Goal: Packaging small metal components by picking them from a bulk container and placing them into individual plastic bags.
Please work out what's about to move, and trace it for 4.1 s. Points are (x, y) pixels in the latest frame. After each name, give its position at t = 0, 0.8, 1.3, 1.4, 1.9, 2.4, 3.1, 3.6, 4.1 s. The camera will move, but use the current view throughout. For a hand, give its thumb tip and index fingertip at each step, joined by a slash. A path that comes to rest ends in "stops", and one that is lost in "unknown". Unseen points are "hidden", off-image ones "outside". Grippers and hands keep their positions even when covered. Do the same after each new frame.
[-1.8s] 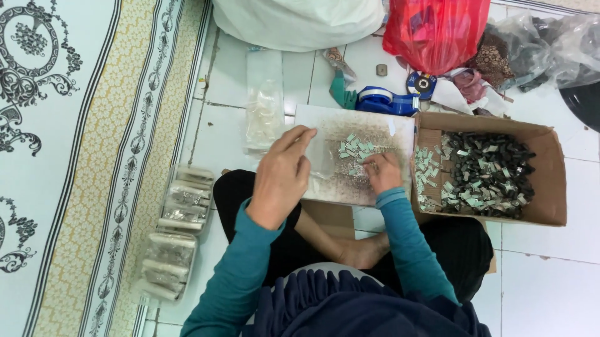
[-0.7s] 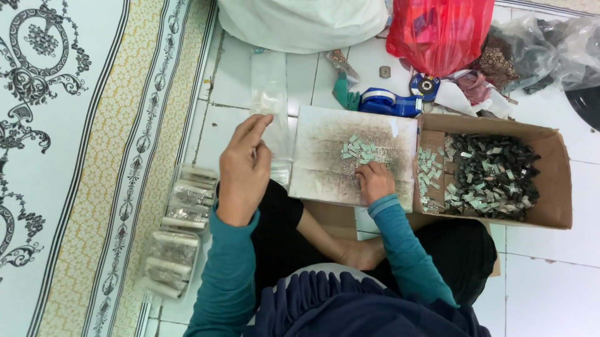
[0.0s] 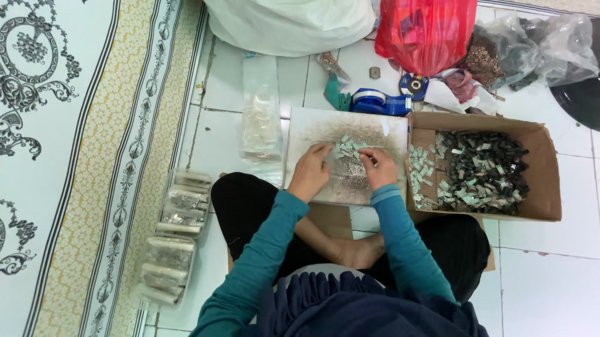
clear plastic bag: (343, 163) (352, 163) (310, 157) (296, 154) (358, 160) (333, 145) (363, 159) (335, 149) (335, 149)
left hand: (325, 160)/(332, 144) (336, 163)/(344, 148) (295, 156)/(303, 136) (279, 153)/(286, 130) (340, 158)/(347, 141) (317, 147)/(323, 126) (344, 158)/(349, 140) (315, 151)/(321, 126) (316, 149)/(324, 128)
right hand: (361, 156)/(361, 150) (369, 159)/(370, 154) (360, 163)/(361, 154) (363, 164)/(360, 159) (373, 155)/(370, 146) (343, 144)/(339, 133) (379, 156)/(379, 144) (374, 145)/(369, 136) (374, 146)/(375, 144)

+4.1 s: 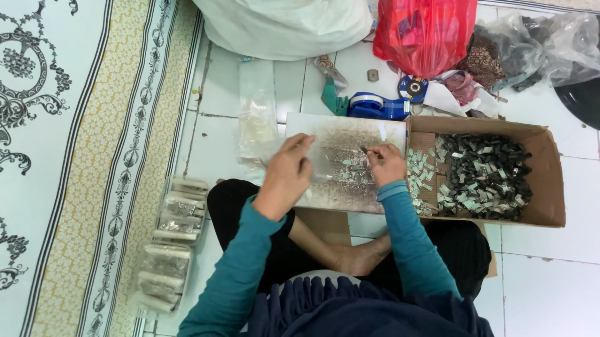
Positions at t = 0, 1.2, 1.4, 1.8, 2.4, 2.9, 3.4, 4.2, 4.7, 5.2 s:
clear plastic bag: (324, 159) (345, 151) (358, 148) (355, 147) (354, 158) (343, 146) (349, 158) (359, 150) (361, 151) (362, 153)
left hand: (305, 159)/(313, 137) (320, 153)/(333, 125) (334, 146)/(345, 123) (328, 145)/(344, 117) (337, 155)/(343, 134) (318, 147)/(329, 116) (333, 158)/(338, 135) (331, 152)/(344, 120) (336, 153)/(347, 124) (337, 155)/(345, 127)
right hand: (370, 152)/(371, 150) (362, 153)/(365, 153) (379, 138)/(377, 135) (376, 142)/(372, 136) (370, 160)/(371, 155) (360, 159)/(362, 153) (349, 180)/(353, 179) (357, 170)/(363, 164) (369, 159)/(372, 157) (381, 141)/(380, 133)

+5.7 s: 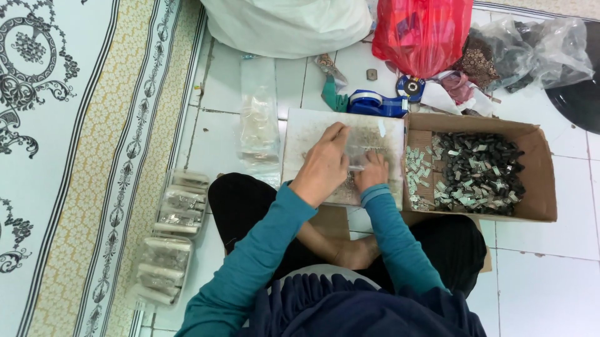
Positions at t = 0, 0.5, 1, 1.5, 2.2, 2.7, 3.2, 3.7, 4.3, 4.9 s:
clear plastic bag: (362, 148) (369, 145) (361, 133) (364, 146) (363, 126) (367, 140) (370, 136) (374, 137) stops
left hand: (341, 153)/(347, 127) (348, 149)/(353, 124) (337, 137)/(346, 100) (344, 147)/(349, 124) (339, 127)/(350, 93) (348, 141)/(353, 119) (349, 129)/(356, 103) (349, 137)/(358, 111) stops
right hand: (357, 166)/(360, 159) (388, 146)/(393, 138) (369, 156)/(373, 150) (372, 160)/(376, 156) (362, 161)/(375, 163) (381, 154)/(385, 155) (388, 139)/(387, 135) (372, 174)/(372, 167) (395, 132)/(396, 126) (370, 173)/(373, 165)

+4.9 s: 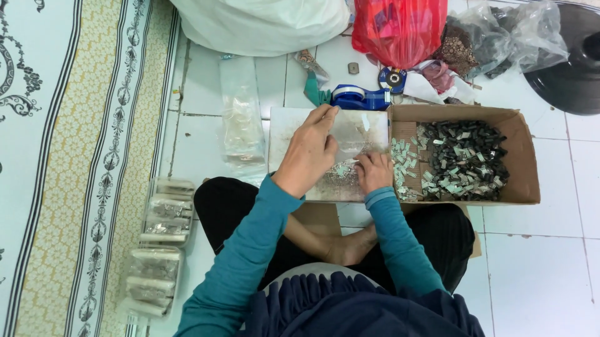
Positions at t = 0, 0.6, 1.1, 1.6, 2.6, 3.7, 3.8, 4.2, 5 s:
small dark metal piece: hidden hidden hidden hidden hidden (351, 170) (353, 170) (378, 138) hidden
left hand: (328, 134)/(336, 108) (331, 138)/(336, 110) (327, 136)/(334, 106) (323, 141)/(328, 117) (328, 135)/(333, 100) (323, 134)/(330, 99) (326, 135)/(333, 98) (328, 134)/(335, 107) (326, 130)/(332, 98)
right hand: (356, 166)/(358, 158) (375, 155)/(374, 148) (372, 138)/(374, 129) (360, 159)/(363, 155) (358, 167)/(367, 166) (343, 171)/(347, 163) (345, 169)/(349, 162) (384, 136)/(389, 130) (347, 170)/(349, 166)

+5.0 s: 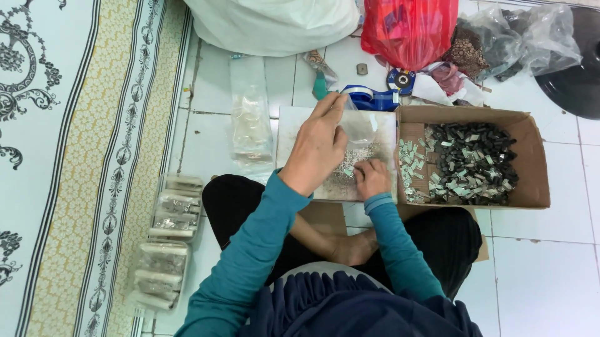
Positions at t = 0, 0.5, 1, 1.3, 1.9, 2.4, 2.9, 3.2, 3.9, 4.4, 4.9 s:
clear plastic bag: (360, 125) (355, 132) (359, 122) (350, 122) (344, 125) (347, 129) (349, 126) (342, 117) (342, 144) (348, 185) (344, 183)
left hand: (337, 128)/(344, 96) (334, 131)/(339, 106) (338, 127)/(345, 93) (327, 125)/(329, 98) (329, 120)/(332, 92) (335, 124)/(331, 92) (282, 142)/(280, 122) (274, 154)/(273, 135) (286, 183)/(292, 163) (346, 171)/(349, 158) (340, 168)/(344, 157)
right hand: (355, 170)/(357, 166) (372, 131)/(375, 125) (349, 174)/(352, 164) (348, 172)/(352, 170) (365, 118)/(361, 106) (333, 140)/(335, 136) (360, 127)/(364, 125) (351, 111)/(356, 105) (361, 142)/(352, 137) (357, 195)/(355, 191) (352, 198)/(344, 190)

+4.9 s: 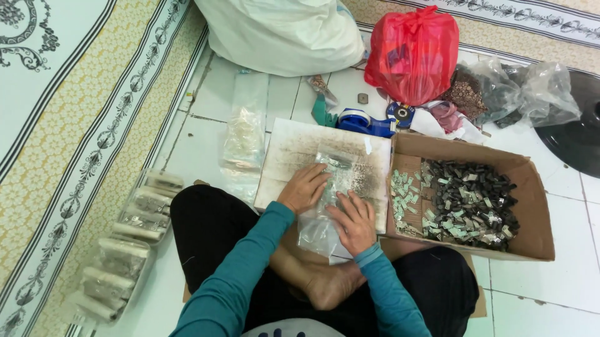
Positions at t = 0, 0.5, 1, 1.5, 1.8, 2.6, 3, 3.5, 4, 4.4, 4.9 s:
clear plastic bag: (327, 201) (360, 147) (334, 185) (343, 186) (337, 194) (336, 193) (336, 191) (338, 187) (338, 174) stops
left hand: (326, 185)/(331, 175) (294, 155)/(299, 146) (292, 154)/(298, 149) (316, 165)/(323, 157) (340, 177)/(342, 169) (346, 173)/(342, 148) (351, 182)/(353, 155) (336, 178)/(338, 165) (330, 186)/(338, 180) (329, 188)/(336, 176) (329, 197)/(333, 192)
right hand: (333, 218)/(326, 207) (360, 132)/(361, 122) (340, 194)/(335, 190) (350, 199)/(345, 191) (342, 211)/(338, 206) (340, 210)/(335, 205) (342, 207)/(338, 202) (342, 207)/(340, 203) (347, 203)/(344, 198) (352, 199)/(352, 197) (332, 204)/(341, 191)

